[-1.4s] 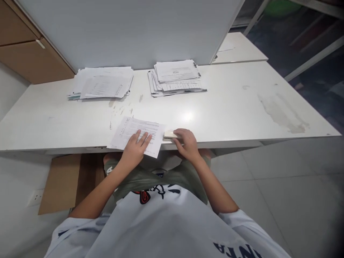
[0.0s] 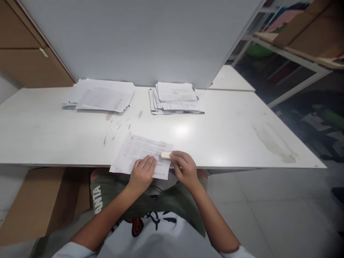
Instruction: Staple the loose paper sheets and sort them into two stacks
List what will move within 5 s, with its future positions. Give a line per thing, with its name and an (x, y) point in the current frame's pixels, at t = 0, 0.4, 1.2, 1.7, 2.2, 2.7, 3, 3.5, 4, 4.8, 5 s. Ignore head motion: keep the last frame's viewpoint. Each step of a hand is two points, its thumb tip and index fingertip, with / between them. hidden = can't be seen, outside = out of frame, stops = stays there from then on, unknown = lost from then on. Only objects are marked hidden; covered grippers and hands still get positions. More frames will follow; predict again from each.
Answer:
printed form sheets: (141, 156) (141, 156) (129, 173) (126, 157) (160, 100) (175, 94) (174, 95) (177, 94) stops
faintly printed paper sheet: (102, 99) (102, 99) (102, 99) (102, 99) (102, 99) (102, 99) (102, 99) (102, 103) (115, 104) (128, 141) (125, 144)
left hand: (149, 169)/(158, 161) (147, 172)/(157, 159) (129, 183)/(140, 176) (129, 172)/(141, 166) (116, 126)/(109, 115) (115, 128)/(114, 119) (116, 129)/(116, 122) (118, 129)/(117, 122) (119, 130)/(118, 123) (112, 112)/(114, 106) (108, 109)/(112, 107)
right hand: (175, 162)/(167, 157) (174, 163)/(165, 155) (152, 185)/(145, 174) (145, 170)/(141, 158) (174, 107)/(174, 96) (187, 90)/(189, 84) (187, 95)/(191, 83) (114, 112)/(108, 108) (126, 114)/(122, 111) (143, 153)/(138, 151) (137, 167)/(133, 156)

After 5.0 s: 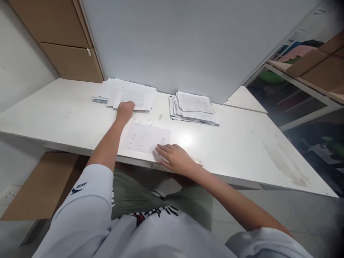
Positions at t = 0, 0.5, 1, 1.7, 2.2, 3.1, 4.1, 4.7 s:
cream stapler: (187, 158) (186, 157) (188, 158) (194, 162) (194, 162) (190, 159) (190, 160) (191, 163)
paper sheets with dense text: (133, 98) (136, 101) (155, 142) (154, 149) (153, 152) (153, 147) (158, 152) (162, 154)
left hand: (134, 106)/(136, 104) (138, 107)/(139, 105) (158, 163)/(162, 152) (144, 167)/(139, 145) (141, 171)/(145, 156) (165, 164)/(176, 163) (174, 171)/(185, 168) (175, 174)/(184, 169)
right hand: (158, 161)/(154, 151) (189, 164)/(184, 154) (189, 166)/(184, 154) (180, 169)/(173, 173) (174, 166)/(170, 175) (194, 169)/(190, 157) (195, 171)/(190, 159) (193, 169)/(188, 164)

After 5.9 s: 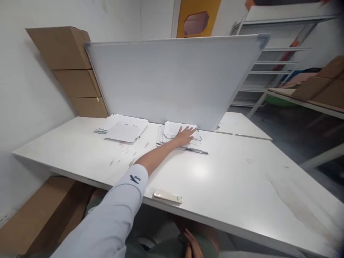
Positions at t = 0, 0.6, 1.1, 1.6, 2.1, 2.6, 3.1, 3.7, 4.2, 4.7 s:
mostly blank paper sheet: (123, 132) (119, 134) (114, 145) (107, 174) (113, 159) (117, 160) hidden hidden hidden hidden
paper sheets with printed table: hidden hidden (123, 130) (119, 131) (101, 171) (102, 178) (108, 174) (115, 168) (136, 199) (143, 203)
left hand: (189, 137)/(195, 130) (126, 144)/(131, 134) (121, 153)/(127, 147) (89, 209)/(93, 192) (93, 184)/(98, 184) (100, 186)/(101, 180) (83, 184)/(75, 173) (103, 165)/(105, 161) (122, 190)/(121, 186) (127, 192)/(127, 189)

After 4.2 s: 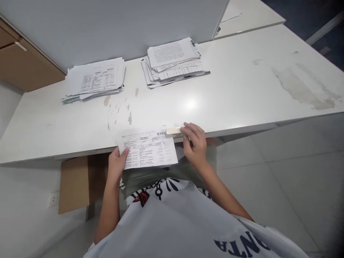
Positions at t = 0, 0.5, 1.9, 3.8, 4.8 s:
paper sheets with printed table: (147, 148) (155, 148) hidden (170, 46) (170, 46)
printed sheets with QR code: hidden hidden hidden (88, 83) (106, 105)
left hand: (130, 148)/(127, 145) (136, 147)/(135, 145) unknown
right hand: (187, 137)/(179, 130) (178, 136)/(173, 137) (196, 157)/(194, 150) (193, 151)/(190, 151) (137, 158)/(137, 149)

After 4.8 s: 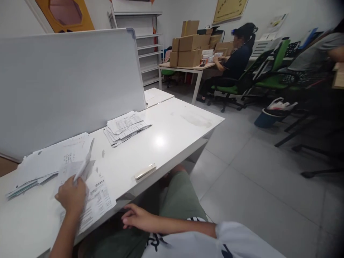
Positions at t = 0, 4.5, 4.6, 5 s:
cream stapler: (145, 173) (144, 169) (149, 165) (142, 177)
printed sheets with QR code: (81, 179) hidden (124, 189) (128, 196)
right hand: (120, 224)/(119, 214) (140, 177)/(139, 164) (141, 178)/(137, 166) (147, 180)/(138, 178)

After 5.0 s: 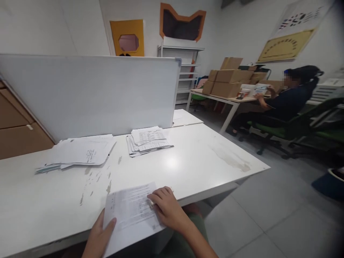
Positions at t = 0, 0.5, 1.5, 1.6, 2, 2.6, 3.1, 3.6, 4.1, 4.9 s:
cream stapler: (153, 200) (153, 200) (160, 194) (160, 196) (157, 198) (158, 194) (158, 191) (160, 194) stops
printed sheets with QR code: (132, 215) (132, 216) (142, 210) (143, 211) (140, 213) (133, 136) (148, 136) (149, 139) stops
paper sheet with handwriting: (85, 151) (85, 151) (85, 151) (85, 151) (85, 151) (85, 151) (85, 151) (84, 160) (86, 189) (104, 192)
left hand: (116, 215)/(112, 206) (114, 218)/(111, 210) (123, 213)/(123, 205) (126, 213)/(125, 205) (122, 213)/(121, 204) (118, 141)/(117, 136) (132, 140)/(126, 132) (101, 173)/(105, 171) (114, 184)/(116, 180) (127, 196)/(126, 187)
right hand: (157, 205)/(147, 198) (156, 203)/(150, 199) (163, 198)/(157, 194) (163, 199)/(158, 196) (161, 199)/(157, 200) (159, 198)/(154, 190) (160, 196)/(155, 186) (161, 197)/(157, 189) (163, 197)/(160, 189) (162, 196)/(160, 186)

